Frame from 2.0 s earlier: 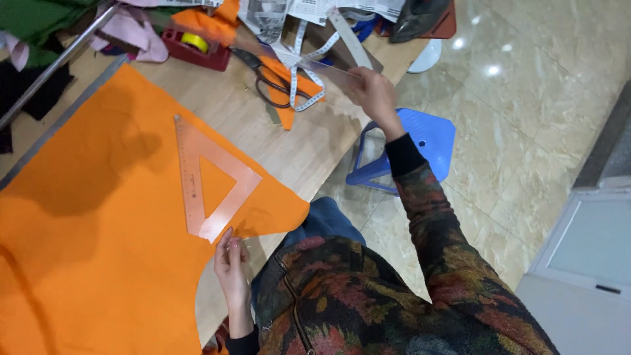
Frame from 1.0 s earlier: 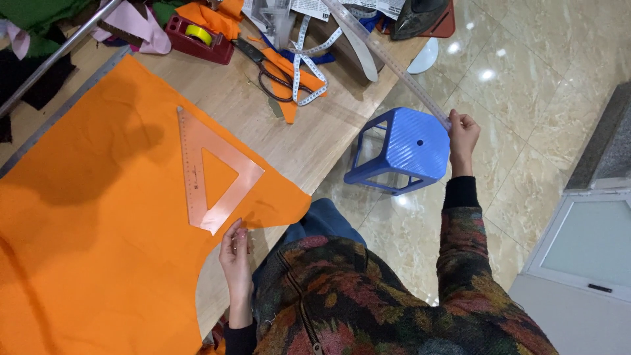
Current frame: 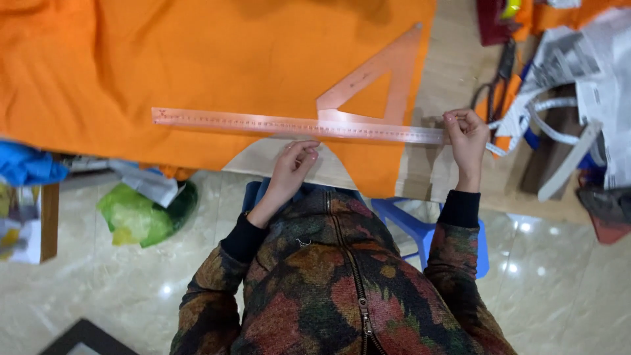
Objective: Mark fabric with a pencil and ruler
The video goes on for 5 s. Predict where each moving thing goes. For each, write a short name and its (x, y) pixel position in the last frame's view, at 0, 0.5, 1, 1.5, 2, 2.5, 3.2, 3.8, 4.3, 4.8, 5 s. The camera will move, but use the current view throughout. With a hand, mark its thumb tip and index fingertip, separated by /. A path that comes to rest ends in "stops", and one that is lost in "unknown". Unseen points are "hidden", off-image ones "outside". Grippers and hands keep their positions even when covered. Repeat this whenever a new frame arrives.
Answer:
long clear ruler: (304, 127) (292, 113) (272, 97) (295, 82) (304, 74) (312, 73) (306, 75) (304, 75) (304, 74) (303, 74) (311, 73)
left hand: (315, 155)/(318, 144) (170, 182)/(159, 184) (160, 176)/(153, 176) (182, 173)/(179, 166) (182, 168)/(188, 170) (193, 163)/(201, 175) (209, 159)/(191, 159) (201, 153)/(184, 150) (199, 156)/(184, 152) (195, 158)/(178, 158) (198, 166)/(181, 166)
right hand: (447, 115)/(447, 113) (410, 24)/(418, 33) outside outside outside outside outside outside stops

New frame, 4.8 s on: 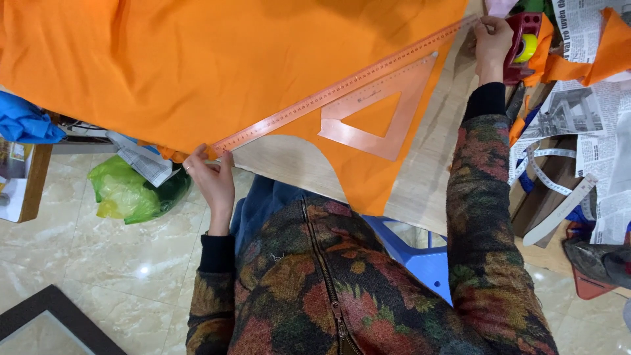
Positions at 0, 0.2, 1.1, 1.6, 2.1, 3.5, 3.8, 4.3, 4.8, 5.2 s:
left hand: (225, 151)/(208, 148) (225, 159)/(208, 156) (218, 160)/(215, 153) (217, 158)/(212, 151) (216, 161)/(197, 155) stops

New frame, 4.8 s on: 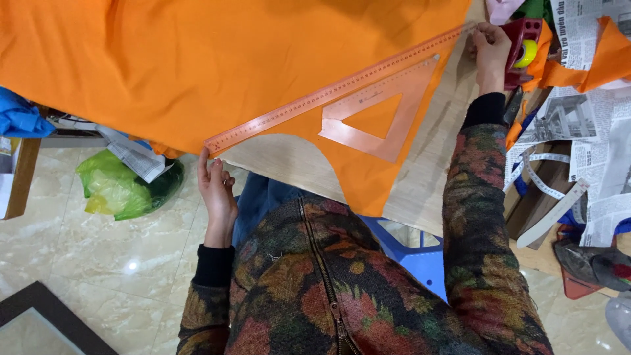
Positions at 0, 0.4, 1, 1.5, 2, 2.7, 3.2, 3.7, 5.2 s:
long clear ruler: (340, 88) (337, 89) (339, 87) (338, 87) (338, 89) (329, 112) stops
left hand: (218, 162)/(206, 149) (217, 162)/(205, 149) (220, 161)/(206, 148) (220, 162)/(205, 148) (220, 165)/(208, 150) (267, 158)/(267, 146) (265, 172)/(259, 154) (320, 177)/(325, 160) (293, 187)/(292, 173)
right hand: (478, 28)/(478, 23) (477, 28)/(478, 23) (476, 26)/(478, 20) (473, 27)/(479, 18) (475, 29)/(479, 19) (453, 89)/(474, 74) (406, 132)/(415, 121) (521, 282)/(539, 286) (538, 304)/(538, 291)

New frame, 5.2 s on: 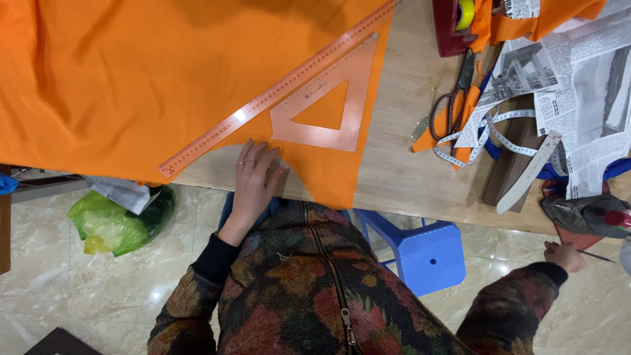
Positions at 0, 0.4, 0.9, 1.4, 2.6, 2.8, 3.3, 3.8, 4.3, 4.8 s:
long clear ruler: (281, 88) (281, 88) (281, 88) (281, 88) (323, 90) (325, 90) (330, 91) (328, 92) (330, 90) (327, 83)
clear triangular set square: (328, 105) (328, 105) (328, 105) (328, 105) (374, 99) (376, 100) (378, 101) (392, 105) (469, 138) (465, 140)
dark pencil: (587, 253) (606, 277) (581, 169) (456, 125) (416, 88) (417, 76) (450, 102) (483, 127) (515, 152) (526, 151)
left hand: (281, 165)/(277, 151) (295, 168)/(299, 152) (296, 162)/(295, 144) (265, 151)/(265, 138) (281, 116)/(308, 103) (281, 112)/(317, 94) (285, 110)/(324, 94) (286, 111)/(325, 94) (286, 110)/(325, 95) (286, 121)/(307, 96)
right hand: (563, 246)/(561, 234) (591, 270)/(587, 273) (580, 191)/(590, 181) (489, 117)/(486, 117) (402, 92)/(414, 84) (404, 88)/(415, 79) (395, 91)/(420, 77) (407, 93)/(428, 78) (471, 133)/(501, 121) (468, 127)/(509, 119)

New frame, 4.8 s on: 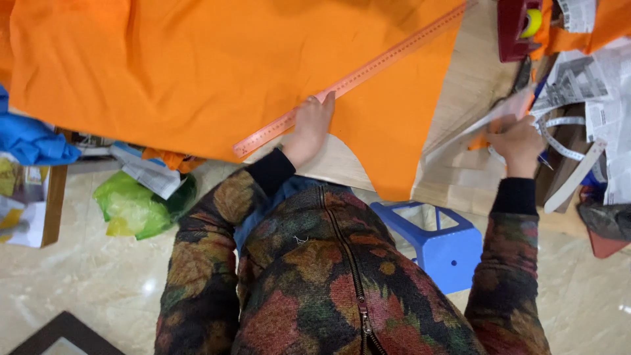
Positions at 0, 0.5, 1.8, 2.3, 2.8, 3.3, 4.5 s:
long clear ruler: (355, 77) (342, 80) (332, 83) (332, 82) (336, 78) (346, 76) (342, 76)
clear triangular set square: (483, 143) (483, 137) (466, 139) stops
dark pencil: (540, 158) (541, 106) (228, 131) (254, 114) (276, 97) (279, 101) (341, 59)
left hand: (308, 113)/(331, 90) (308, 115)/(303, 108) (308, 161)/(273, 135) (308, 162)/(274, 129) (309, 161)/(275, 125) (323, 139)/(303, 114) (326, 125)/(309, 97)
right hand: (484, 131)/(525, 125) (497, 111)/(529, 109) (219, 132)/(222, 134) (246, 116)/(250, 116) (270, 96)/(273, 96) (274, 97)/(275, 100) (340, 46)/(342, 54)

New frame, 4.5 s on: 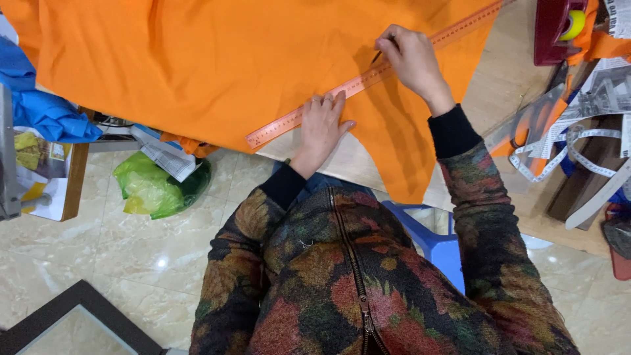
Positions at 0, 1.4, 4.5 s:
long clear ruler: (380, 72) (366, 79) (357, 79)
dark pencil: (380, 53) (397, 45) hidden
left hand: (355, 121)/(340, 91) (395, 93)/(388, 69) (410, 57)/(439, 26)
right hand: (380, 40)/(381, 48) (395, 30)/(396, 44) unknown

